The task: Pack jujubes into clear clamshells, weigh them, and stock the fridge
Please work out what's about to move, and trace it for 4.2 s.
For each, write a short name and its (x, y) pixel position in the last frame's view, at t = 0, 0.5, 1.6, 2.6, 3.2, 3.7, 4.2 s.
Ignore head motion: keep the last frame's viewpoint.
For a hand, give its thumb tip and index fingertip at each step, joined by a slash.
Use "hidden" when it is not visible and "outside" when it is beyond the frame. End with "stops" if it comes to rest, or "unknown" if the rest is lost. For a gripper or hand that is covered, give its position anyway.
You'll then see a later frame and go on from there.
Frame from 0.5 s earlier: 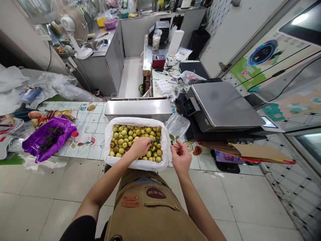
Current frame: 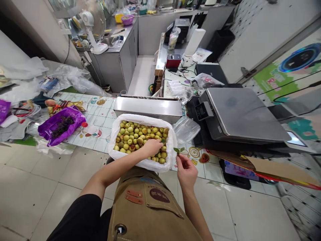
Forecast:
clear plastic clamshell: (186, 130) (186, 130) (186, 130) (192, 138) (160, 140) (160, 140) (155, 139)
sprig of green leaves: (179, 151) (141, 157) hidden hidden hidden hidden hidden
left hand: (159, 147)/(160, 149) (139, 160)/(143, 158) (106, 148)/(106, 150) (133, 139)/(133, 134) (145, 147)/(147, 141) (148, 151)/(150, 147) (154, 136)/(151, 129)
right hand: (177, 156)/(178, 155) (140, 157)/(140, 158) (193, 142)/(196, 143) (198, 136)/(197, 140) (171, 141)/(172, 146) (169, 138)/(169, 142) (159, 137)/(163, 137)

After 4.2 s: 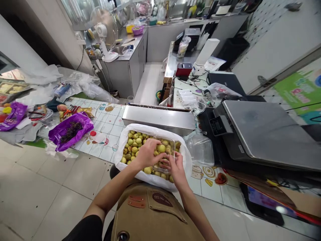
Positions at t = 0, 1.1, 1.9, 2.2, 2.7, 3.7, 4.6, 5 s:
clear plastic clamshell: (165, 155) (157, 155) (163, 155) stops
red-capped water bottle: (99, 138) hidden (117, 113) stops
right hand: (170, 154)/(173, 153) (165, 158)/(169, 158) (171, 155)/(173, 155) (171, 158)/(173, 157) (171, 157)/(172, 155) (172, 158)/(172, 154) (174, 160)/(173, 156) (176, 159)/(173, 157)

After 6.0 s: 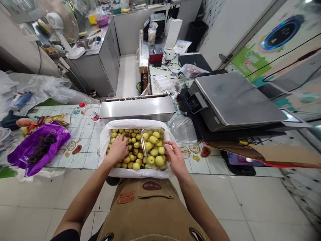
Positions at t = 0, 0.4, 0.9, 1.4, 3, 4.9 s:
clear plastic clamshell: (154, 148) (170, 136) (154, 147) (152, 148) (236, 108) (124, 143)
left hand: (127, 146)/(128, 141) (125, 146)/(127, 140) (124, 140)/(126, 138) (154, 145)/(154, 138) (128, 157)/(126, 152) (113, 150)/(115, 141)
right hand: (166, 143)/(164, 143) (179, 134)/(180, 136) (163, 144)/(163, 145) (159, 145)/(160, 146) (252, 116)/(261, 116) (121, 159)/(118, 153)

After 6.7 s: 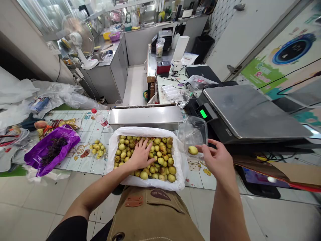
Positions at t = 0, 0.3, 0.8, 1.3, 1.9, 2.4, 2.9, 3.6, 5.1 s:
clear plastic clamshell: (193, 137) (174, 160) (174, 160) (178, 164) (163, 159) (141, 156) (110, 151) (113, 142) (119, 142)
yellow-green jujube: (193, 150) (180, 168) (177, 168) (182, 175) (169, 170) hidden hidden hidden hidden
left hand: (154, 159)/(152, 144) (154, 162)/(154, 151) (151, 163)/(155, 157) (156, 156)/(153, 152) (150, 140)/(146, 136) (124, 154)/(118, 144) (87, 146)/(109, 135) (95, 136)/(110, 129) (105, 138)/(120, 132)
right hand: (200, 144)/(204, 142) (183, 157)/(186, 159) (184, 161)/(187, 164) (186, 161)/(185, 160) (173, 161)/(170, 154) (154, 156)/(150, 153) (134, 148)/(132, 146) (117, 173)/(117, 160) (116, 144)/(115, 145)

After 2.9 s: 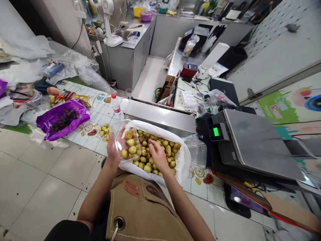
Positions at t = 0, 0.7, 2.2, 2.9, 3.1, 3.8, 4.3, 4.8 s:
clear plastic clamshell: (126, 141) (130, 134) (135, 134) (134, 135) (135, 136) (136, 138) (137, 139) (134, 135)
left hand: (111, 132)/(128, 126) (117, 124)/(130, 120) (123, 127)/(136, 125) stops
right hand: (149, 144)/(145, 141) (124, 160)/(126, 149) (135, 137)/(134, 137) (132, 147)/(126, 139) (136, 145)/(130, 135) (119, 152)/(111, 148) (118, 159)/(111, 151) (145, 154)/(144, 147)

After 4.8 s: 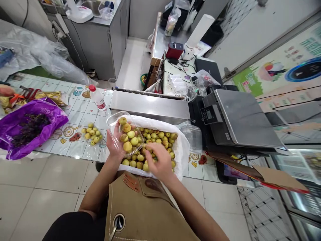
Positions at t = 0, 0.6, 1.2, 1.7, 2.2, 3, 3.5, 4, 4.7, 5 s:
clear plastic clamshell: (125, 134) (128, 135) (134, 139) (129, 136) (126, 136) (132, 139) (132, 140) (128, 137) (130, 138) (131, 137)
left hand: (109, 127)/(123, 120) (111, 127)/(125, 120) (117, 128)/(129, 122) (113, 128)/(129, 122) (110, 127)/(129, 121) (117, 128)/(132, 123) (117, 131)/(131, 125) (113, 128)/(129, 125) (115, 128)/(130, 126) (116, 128)/(132, 125)
right hand: (143, 155)/(140, 147) (145, 156)/(143, 150) (154, 139)/(154, 132) (145, 155)/(143, 146) (143, 164)/(138, 161) (136, 138)/(133, 126) (139, 153)/(134, 142) (136, 153)/(134, 148) (139, 149)/(138, 148) (150, 125)/(151, 125)

